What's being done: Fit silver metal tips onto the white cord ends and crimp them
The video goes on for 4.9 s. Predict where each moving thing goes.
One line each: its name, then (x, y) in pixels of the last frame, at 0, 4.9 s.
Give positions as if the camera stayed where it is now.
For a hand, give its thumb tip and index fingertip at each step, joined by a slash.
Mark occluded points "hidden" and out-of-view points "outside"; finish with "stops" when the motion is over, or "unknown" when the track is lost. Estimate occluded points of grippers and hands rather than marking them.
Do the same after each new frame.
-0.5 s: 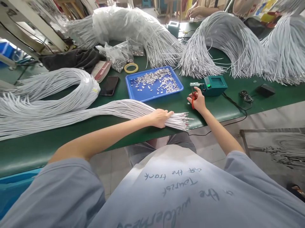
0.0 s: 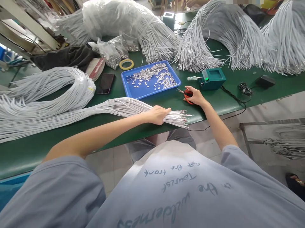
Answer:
red-handled scissors: (187, 95) (180, 96)
long straight bundle of white cords: (98, 110) (140, 124)
right hand: (183, 99)/(183, 88) (158, 115)/(162, 110)

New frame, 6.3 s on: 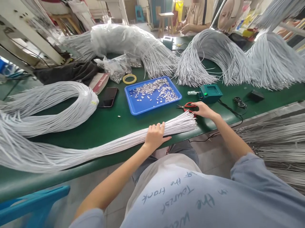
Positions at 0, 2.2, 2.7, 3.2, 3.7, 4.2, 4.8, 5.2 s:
red-handled scissors: (189, 107) (205, 114) (202, 112) (201, 112) (200, 112) (192, 109) (180, 92) (181, 92)
long straight bundle of white cords: (98, 152) (109, 128) (87, 132) (88, 127) (97, 124) (96, 125) (89, 127) (92, 127)
left hand: (168, 135)/(162, 123) (73, 140)/(68, 134) (150, 127)/(150, 116) (158, 117)/(157, 109) (156, 113)/(154, 107) (156, 112)/(154, 105) (153, 113)/(153, 106) (157, 115)/(156, 107)
right hand: (193, 112)/(190, 105) (206, 117)/(207, 116) (205, 114)/(204, 113) (205, 114)/(203, 113) (206, 112)/(203, 111) (192, 109)/(193, 107) (181, 98)/(182, 95) (201, 85)/(200, 86)

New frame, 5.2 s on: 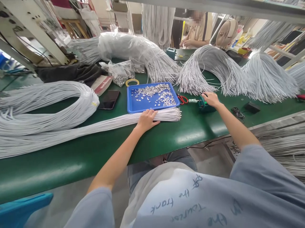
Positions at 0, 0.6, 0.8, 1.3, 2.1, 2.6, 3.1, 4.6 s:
long straight bundle of white cords: (93, 129) (104, 133) stops
single white cord: hidden hidden hidden hidden (137, 125) (140, 123) (140, 123) (117, 138)
left hand: (158, 120)/(157, 112) (161, 119)/(159, 120) (162, 119)/(159, 120) (161, 117)/(160, 119) (174, 131)/(171, 130) (141, 117)/(140, 119) (130, 118)/(130, 121) (163, 120)/(164, 120)
right hand: (202, 94)/(201, 94) (198, 103)/(193, 103) (192, 107)/(188, 107) (189, 109)/(185, 110) (186, 112)/(184, 114) (186, 112)/(183, 114) (185, 111)/(182, 113) (165, 117)/(163, 108)

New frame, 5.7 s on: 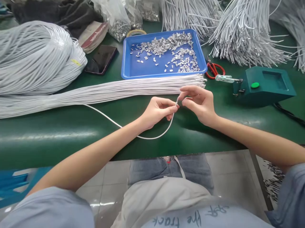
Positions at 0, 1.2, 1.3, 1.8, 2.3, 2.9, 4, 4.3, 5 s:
left hand: (184, 109)/(179, 110) (185, 110)/(181, 110) (186, 110)/(181, 111) (185, 111)/(181, 111) (187, 114)/(180, 111) stops
right hand: (181, 102)/(179, 92) (182, 103)/(180, 94) (180, 103)/(181, 93) (185, 103)/(185, 97) (178, 105)/(183, 98) (180, 104)/(184, 94) (177, 104)/(191, 101) (178, 104)/(193, 100) (176, 107)/(192, 105)

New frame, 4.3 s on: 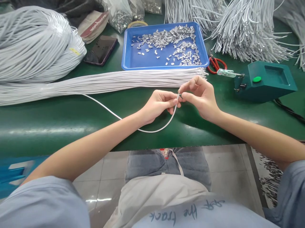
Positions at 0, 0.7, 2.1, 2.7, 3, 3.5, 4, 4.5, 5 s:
teal crimping machine: (267, 82) (267, 82) (267, 82) (267, 82) (267, 82) (267, 82) (267, 82) (261, 87) (247, 101)
single white cord: (111, 112) (112, 113) (112, 112) (104, 114) (105, 114) (106, 114) (101, 114) (105, 112) (101, 112)
left hand: (187, 102)/(182, 104) (188, 102)/(178, 105) (187, 101)/(182, 105) (173, 97)/(174, 101) (180, 99)/(178, 104) (184, 103)/(179, 110) (172, 95)/(173, 99) (176, 100)/(176, 91) (177, 100)/(176, 92)
right hand: (179, 95)/(193, 91) (176, 97)/(193, 96) (183, 94)/(182, 95) (176, 99)/(184, 106) (180, 95)/(177, 90) (179, 95)/(179, 102) (183, 81)/(181, 87) (230, 77)/(229, 71) (220, 93)/(218, 90)

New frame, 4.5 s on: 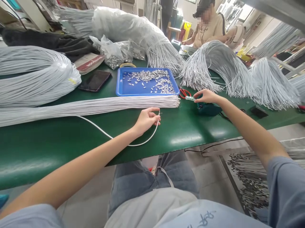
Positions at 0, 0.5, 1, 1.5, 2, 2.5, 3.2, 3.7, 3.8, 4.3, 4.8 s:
teal crimping machine: (210, 106) (204, 115) (195, 116) (192, 116) (193, 115) (202, 113) stops
left hand: (161, 117)/(161, 111) (162, 117)/(161, 112) (165, 119)/(164, 114) (164, 119)/(163, 114) (163, 120)/(161, 114) (168, 124)/(167, 118) (147, 112)/(147, 113) (139, 104)/(142, 105) (139, 103)/(142, 104) (153, 110)/(154, 112) (170, 109)/(170, 113)
right hand: (194, 101)/(193, 98) (190, 111)/(188, 109) (178, 114)/(176, 115) (174, 116)/(173, 115) (179, 103)/(183, 111) (172, 99)/(166, 104) (160, 131)/(163, 137) (159, 130)/(159, 137) (159, 130)/(159, 136) (158, 127)/(160, 133) (160, 119)/(160, 121)

